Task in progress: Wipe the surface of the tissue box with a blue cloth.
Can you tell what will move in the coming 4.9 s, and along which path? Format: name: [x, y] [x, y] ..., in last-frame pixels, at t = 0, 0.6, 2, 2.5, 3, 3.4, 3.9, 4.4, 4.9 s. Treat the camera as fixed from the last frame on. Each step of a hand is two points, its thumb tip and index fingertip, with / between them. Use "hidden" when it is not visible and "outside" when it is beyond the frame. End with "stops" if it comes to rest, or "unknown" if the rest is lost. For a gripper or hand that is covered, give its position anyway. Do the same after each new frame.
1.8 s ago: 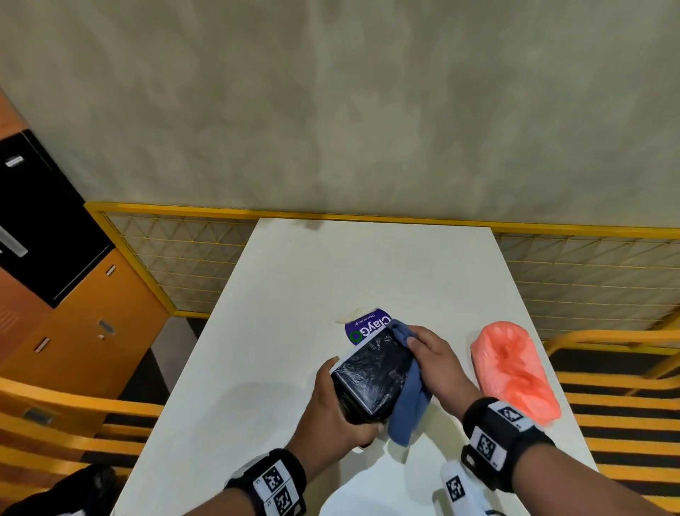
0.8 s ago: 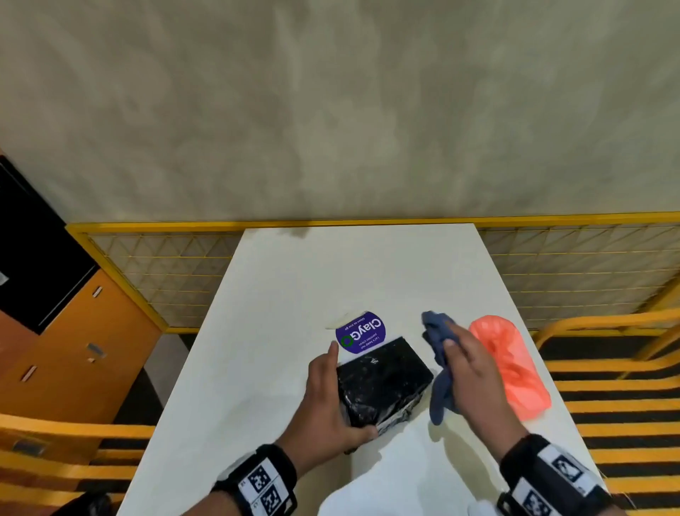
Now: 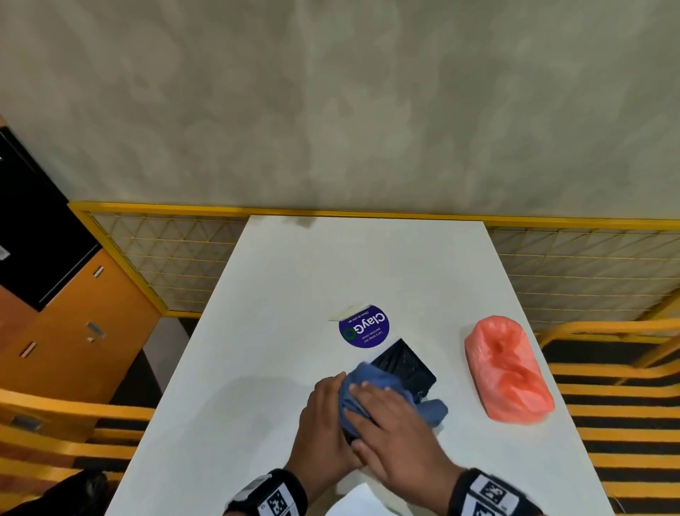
black tissue box: [402, 375] [396, 377] [380, 397] [404, 381] [378, 368] [396, 364] [374, 385] [400, 379] [375, 385]
blue cloth: [380, 388] [369, 382] [422, 389] [440, 405] [434, 368] [357, 364] [410, 403] [450, 396] [475, 374]
left hand: [372, 440]/[351, 377] [376, 445]/[351, 379] [385, 456]/[342, 371] [412, 405]/[384, 326] [378, 397]/[330, 319] [372, 431]/[347, 362] [379, 437]/[341, 362] [421, 403]/[385, 314] [364, 366]/[333, 327]
right hand: [358, 443]/[349, 416] [373, 421]/[352, 396] [422, 358]/[411, 342] [452, 359]/[436, 355] [439, 351]/[424, 335] [365, 397]/[347, 375] [411, 347]/[399, 335] [467, 361]/[454, 354] [500, 348]/[488, 333]

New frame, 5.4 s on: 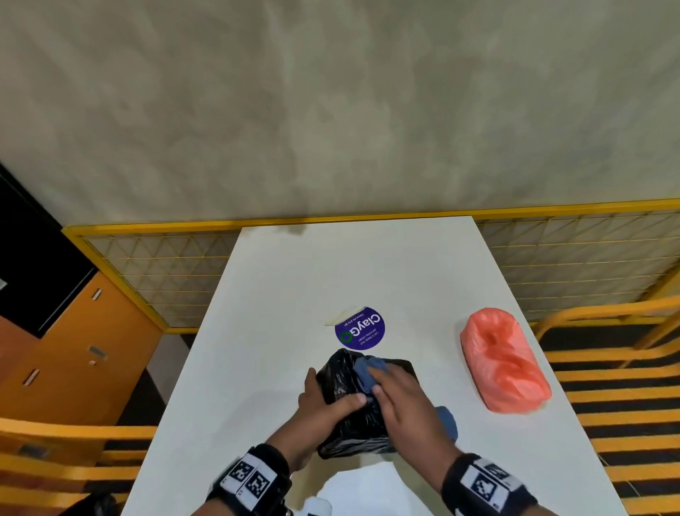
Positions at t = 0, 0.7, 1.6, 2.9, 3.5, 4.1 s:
blue cloth: [374, 375] [404, 355] [393, 379] [385, 406] [398, 373] [408, 407]
left hand: [365, 396]/[325, 365] [357, 409]/[317, 365] [359, 409]/[324, 369] [354, 401]/[326, 375] [365, 412]/[331, 384] [359, 419]/[325, 385]
right hand: [376, 388]/[364, 369] [413, 369]/[396, 349] [407, 415]/[389, 382] [401, 454]/[374, 423] [410, 398]/[391, 376] [404, 357]/[378, 342]

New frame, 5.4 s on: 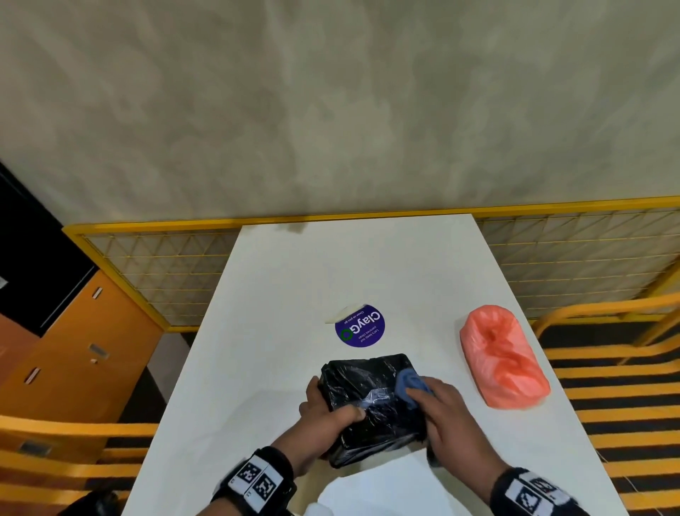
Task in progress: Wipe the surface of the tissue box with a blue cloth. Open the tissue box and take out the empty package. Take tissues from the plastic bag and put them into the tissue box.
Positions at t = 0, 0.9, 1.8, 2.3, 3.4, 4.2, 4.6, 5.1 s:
black tissue box: [373, 409] [359, 362] [387, 384] [376, 405] [395, 360] [366, 339] stops
white slotted tissue box lid: hidden hidden [388, 341] [373, 367] [363, 316] [265, 366] stops
blue cloth: [410, 386] [429, 474] [447, 499] stops
left hand: [361, 414]/[331, 379] [340, 390]/[297, 335] [360, 422]/[342, 338] [348, 439]/[344, 376] [377, 347]/[371, 310] [269, 394]/[275, 363] [280, 407]/[278, 372] [387, 401]/[384, 387]
right hand: [430, 414]/[405, 393] [439, 470]/[428, 469] [427, 379]/[427, 361] [415, 413]/[416, 383] [400, 381]/[400, 349] [389, 372]/[392, 335] [441, 353]/[468, 313] [487, 391]/[539, 348]

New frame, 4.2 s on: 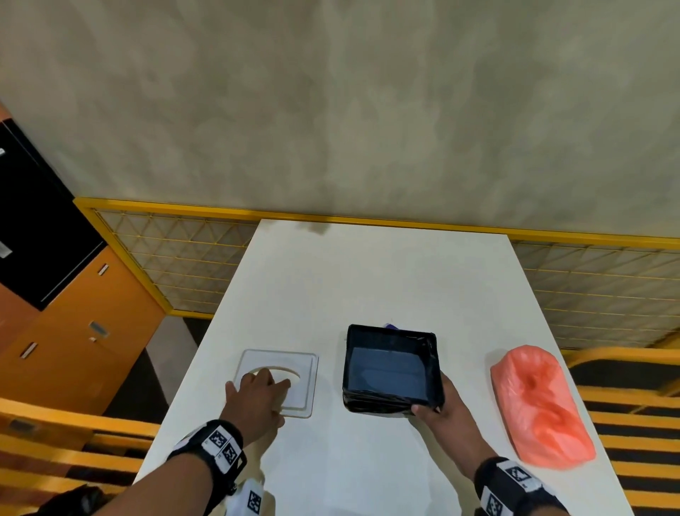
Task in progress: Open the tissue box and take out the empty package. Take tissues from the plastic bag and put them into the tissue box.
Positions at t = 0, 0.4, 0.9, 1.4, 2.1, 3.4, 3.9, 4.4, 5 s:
orange plastic bag: [541, 406] [541, 406] [534, 419] [529, 442] [540, 446] [554, 456] [555, 452] [541, 463] [540, 458]
stack of white tissues: hidden hidden hidden hidden hidden [564, 444] [564, 444] [546, 463] [535, 435]
left hand: [279, 415]/[287, 379] [291, 433]/[290, 390] [420, 455]/[417, 436] [538, 462]/[530, 457] [542, 454]/[524, 436] [513, 459]/[523, 435] [509, 421]/[515, 391] [512, 459]/[505, 409] [512, 449]/[505, 404]
right hand: [417, 411]/[422, 369] [478, 399]/[513, 357] [524, 447]/[588, 405] [517, 472]/[579, 432] [558, 450]/[552, 447] [617, 424]/[621, 417] [544, 464]/[533, 455] [565, 467]/[557, 463] [546, 460]/[541, 426]

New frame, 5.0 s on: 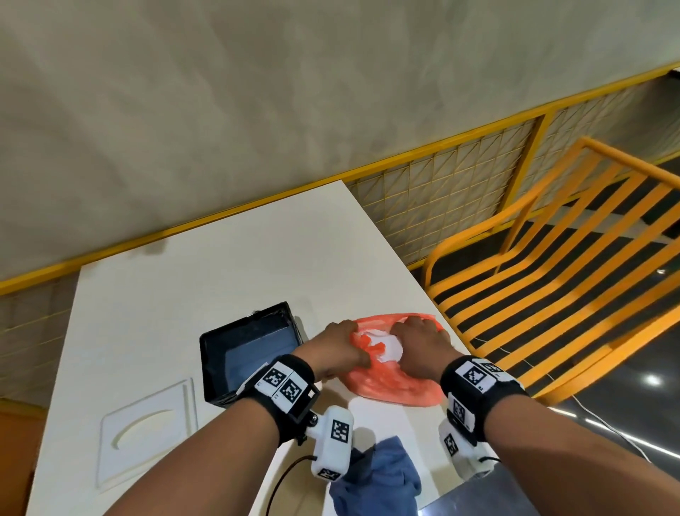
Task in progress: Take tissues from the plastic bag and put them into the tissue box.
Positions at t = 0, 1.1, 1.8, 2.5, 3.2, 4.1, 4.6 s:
orange plastic bag: [393, 361] [386, 384] [348, 387] stops
stack of white tissues: [382, 345] [387, 337] [240, 324] [200, 267] [203, 308] [217, 325] [223, 326]
left hand: [365, 368]/[359, 332] [359, 416]/[338, 322] [222, 338]/[225, 316] [168, 275]/[170, 278] [178, 316]/[188, 305] [194, 328]/[193, 308] [196, 331]/[203, 316]
right hand: [399, 359]/[393, 333] [417, 343]/[403, 321] [256, 297]/[265, 262] [234, 261]/[221, 239] [240, 291]/[221, 273] [238, 306]/[245, 276] [233, 308]/[238, 283]

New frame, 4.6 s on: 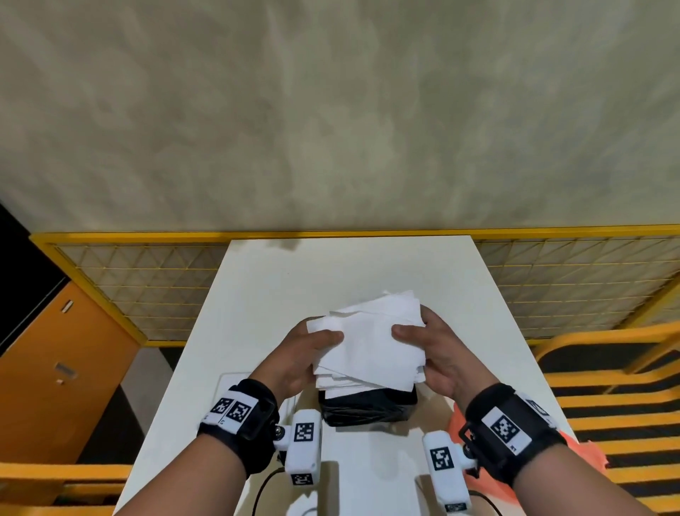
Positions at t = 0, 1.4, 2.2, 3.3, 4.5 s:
orange plastic bag: [494, 468] [494, 468] [494, 468] [530, 479] [530, 489]
stack of white tissues: [368, 344] [368, 376] [381, 380] [341, 370] [341, 370]
stack of white tissues: hidden hidden hidden [512, 462] [533, 463]
left hand: [340, 338]/[346, 326] [343, 382]/[349, 371] [367, 375]/[371, 363] [501, 472]/[491, 436] [481, 442]/[497, 438]
right hand: [391, 334]/[390, 310] [394, 370]/[386, 376] [454, 380]/[451, 382] [538, 470]/[521, 443] [543, 497]/[541, 454]

